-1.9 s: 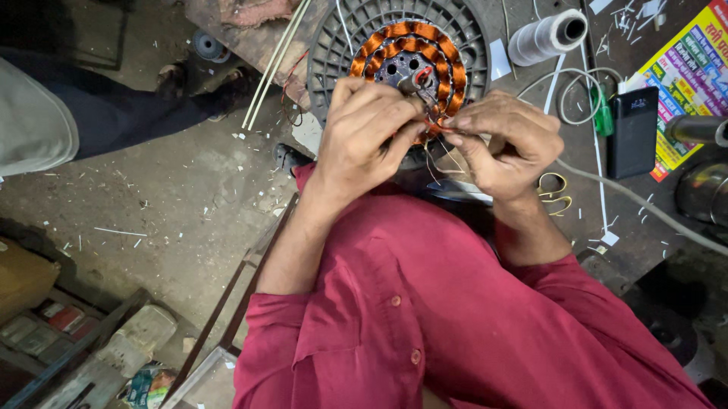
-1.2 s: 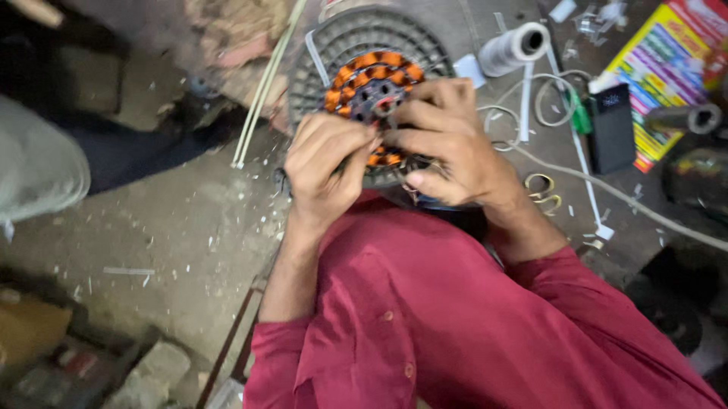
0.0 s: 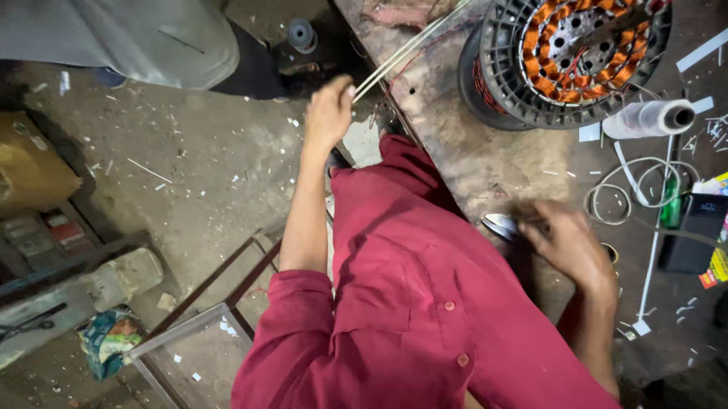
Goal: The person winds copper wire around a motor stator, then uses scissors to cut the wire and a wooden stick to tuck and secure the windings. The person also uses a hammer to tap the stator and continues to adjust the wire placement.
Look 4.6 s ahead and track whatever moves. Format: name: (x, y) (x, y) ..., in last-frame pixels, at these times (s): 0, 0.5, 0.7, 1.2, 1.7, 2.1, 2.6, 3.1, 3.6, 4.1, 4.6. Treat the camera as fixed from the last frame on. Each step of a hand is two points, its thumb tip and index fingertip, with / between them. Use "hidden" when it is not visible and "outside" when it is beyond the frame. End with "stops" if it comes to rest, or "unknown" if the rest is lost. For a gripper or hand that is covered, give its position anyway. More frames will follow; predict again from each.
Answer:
brass-handled scissors: (518, 232) (489, 201) (490, 200) (503, 199) (405, 168) (411, 167) (473, 167) (444, 145) (430, 156) (433, 148) (504, 179)
pair of long cream insulation sleeves: (415, 43) outside outside (439, 20) (449, 24) (444, 32) (446, 2) outside outside outside (536, 6)
left hand: (350, 89)/(348, 77) (374, 133)/(382, 130) (372, 133)/(379, 132) (374, 139)/(381, 139) (377, 155)/(386, 158) (375, 159)/(383, 162) (354, 129)/(360, 125) (386, 138)/(393, 140) (388, 154)/(396, 152) (384, 149)/(393, 144) (407, 182)/(425, 172)
right hand: (524, 224)/(529, 203) (494, 214)/(504, 194) (510, 229)/(514, 214) (518, 227)/(520, 230) (437, 188)/(430, 184) (432, 195)/(438, 193) (501, 184)/(492, 185) (462, 177)/(470, 175) (459, 173)/(456, 175) (454, 175)/(459, 176) (513, 210)/(515, 203)

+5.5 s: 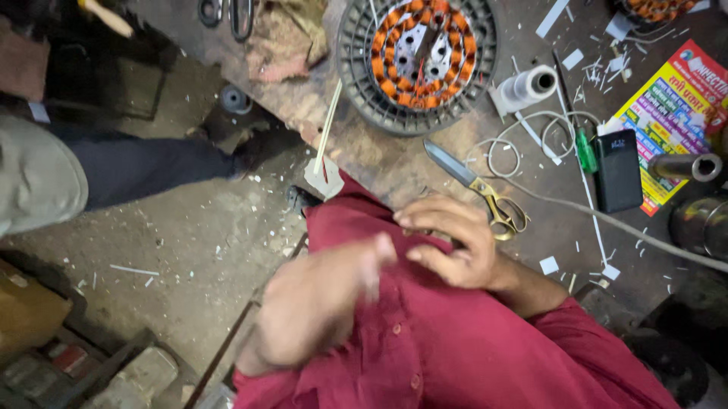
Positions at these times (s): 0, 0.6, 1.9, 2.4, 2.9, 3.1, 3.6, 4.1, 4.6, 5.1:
short cream sleeve piece: hidden hidden hidden hidden hidden hidden hidden (486, 197) (475, 131) (480, 129)
left hand: (362, 257)/(369, 227) (321, 94)/(298, 50) (403, 183)/(414, 150) (407, 186)/(415, 165) (424, 186)/(411, 169) (430, 192)/(415, 173) (435, 180)/(422, 166) (426, 164)/(421, 157) (435, 165)/(432, 160) (438, 168)/(435, 164)
right hand: (400, 251)/(399, 218) (527, 113)/(546, 99) (459, 155)/(461, 149) (471, 149)/(473, 145) (459, 156)/(461, 152) (457, 156)/(461, 150) (436, 170)/(443, 160) (462, 190)/(459, 177) (482, 133)/(487, 117) (455, 153)/(459, 149)

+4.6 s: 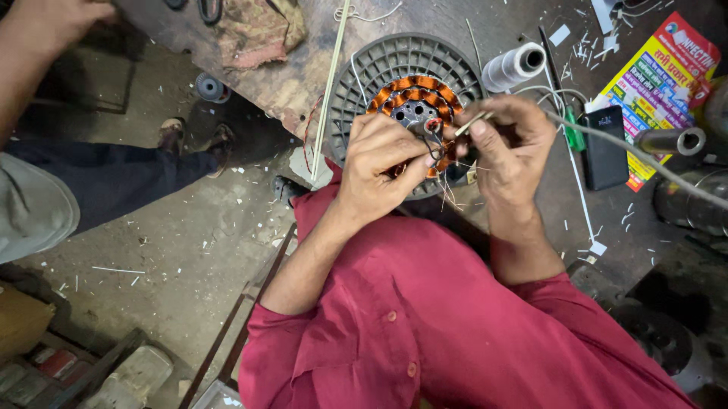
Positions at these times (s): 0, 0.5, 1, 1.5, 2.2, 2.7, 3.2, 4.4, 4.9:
short cream sleeve piece: (470, 124) (474, 121) (478, 119) (473, 128) (446, 146) (429, 161) hidden hidden hidden
left hand: (429, 160)/(425, 155) (433, 163)/(429, 159) (427, 161)/(422, 159) (432, 159)/(426, 157) (435, 158)/(423, 147) (424, 170)/(418, 158) (401, 161)/(411, 156) (424, 160)/(418, 158) (423, 156)/(416, 153)
right hand: (476, 126)/(482, 110) (449, 147)/(453, 143) (484, 126)/(495, 101) (476, 132)/(486, 111) (448, 147)/(454, 135) (466, 161)/(461, 161) (433, 190)/(442, 159) (481, 120)/(493, 96) (473, 129)/(487, 117)

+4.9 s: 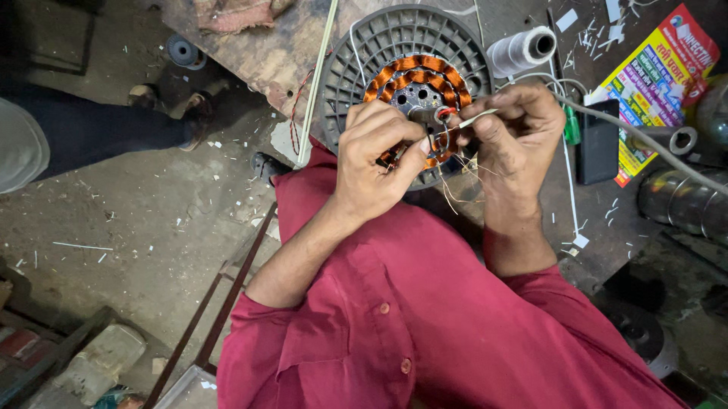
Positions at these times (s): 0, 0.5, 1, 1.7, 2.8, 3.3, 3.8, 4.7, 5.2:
short cream sleeve piece: (478, 117) (463, 121) hidden hidden (421, 147) stops
left hand: (426, 144)/(419, 141) (428, 143)/(421, 137) (421, 149)/(422, 140) (418, 158)/(419, 136) (399, 152)/(389, 145) (412, 158)/(396, 148) (416, 145)/(414, 140) (433, 149)/(428, 147) (434, 154)/(427, 150)
right hand: (481, 118)/(497, 105) (466, 124)/(485, 111) (452, 130)/(461, 117) (447, 137)/(444, 134) (438, 154)/(439, 137) (419, 158)/(429, 144) (459, 140)/(463, 131) (558, 186)/(553, 173) (497, 231)/(516, 216)

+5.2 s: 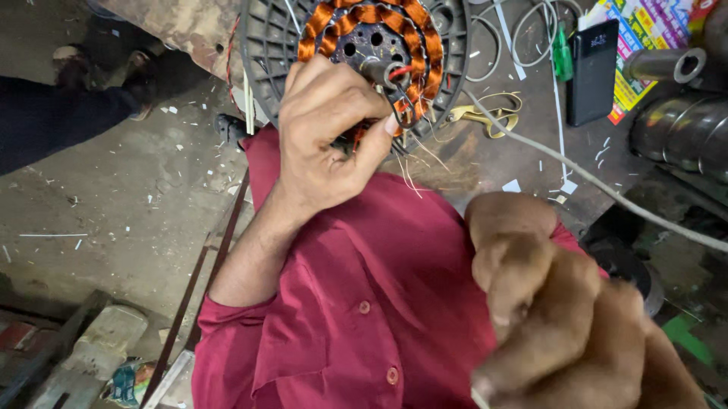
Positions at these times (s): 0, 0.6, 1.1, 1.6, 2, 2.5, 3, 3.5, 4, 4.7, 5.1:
short cream sleeve piece: hidden (473, 61) (461, 75) (421, 89) (399, 100) (377, 106) stops
short cream sleeve piece: hidden hidden hidden hidden hidden hidden (474, 89) (498, 57) (467, 77) (466, 90) (466, 92)
left hand: (393, 122)/(383, 120) (393, 127)/(386, 123) (391, 114)/(382, 107) (393, 114)/(377, 103) (388, 109)/(375, 102) (368, 136)/(349, 120) (401, 152)/(404, 137) (401, 137)/(394, 127) (400, 134)/(393, 124) stops
right hand: (475, 223)/(497, 201) (469, 72)/(498, 40) (447, 79)/(494, 44) (412, 95)/(439, 70) (445, 102)/(442, 85) (604, 258)/(586, 270) (461, 141)/(461, 104) (515, 75)/(510, 57) (472, 83)/(505, 41) (466, 93)/(512, 58) (471, 94)/(518, 63)

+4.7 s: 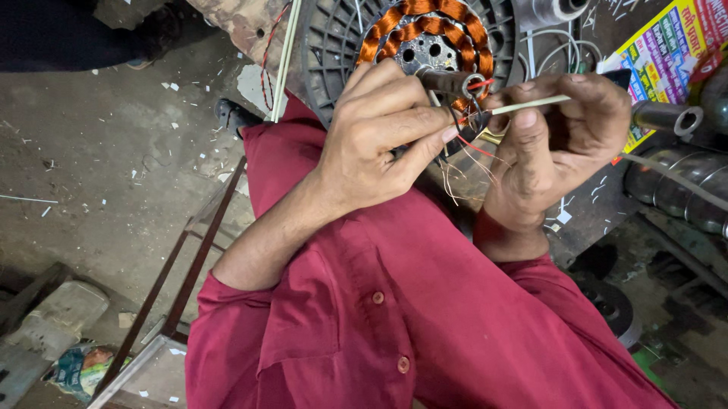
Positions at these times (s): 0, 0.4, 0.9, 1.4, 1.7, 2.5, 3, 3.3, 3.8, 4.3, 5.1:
copper-wound motor stator: (425, 65) (425, 65) (425, 65) (425, 65) (425, 65) (460, 84) (446, 94) (436, 94) (417, 95) (421, 87) (432, 87)
short cream sleeve piece: (530, 105) (530, 106) (533, 108) (504, 112) (505, 111) (500, 132) (497, 149) (497, 149) (497, 149) (497, 149) hidden
left hand: (453, 131)/(450, 123) (454, 133)/(449, 122) (456, 134)/(451, 122) (455, 136)/(448, 125) (456, 140)/(452, 121) (446, 157)/(452, 147) (418, 163)/(439, 142) (433, 183)/(447, 145) (442, 163)/(453, 141) (422, 170)/(417, 164) (457, 159)/(467, 150)
right hand: (522, 109)/(569, 86) (527, 111)/(574, 92) (528, 112)/(577, 93) (509, 112)/(539, 96) (498, 120)/(515, 100) (466, 199)/(470, 175) (520, 183)/(531, 162) (475, 171)/(486, 163) (505, 96)/(501, 92) (484, 128)/(490, 129) (476, 185)/(486, 179)

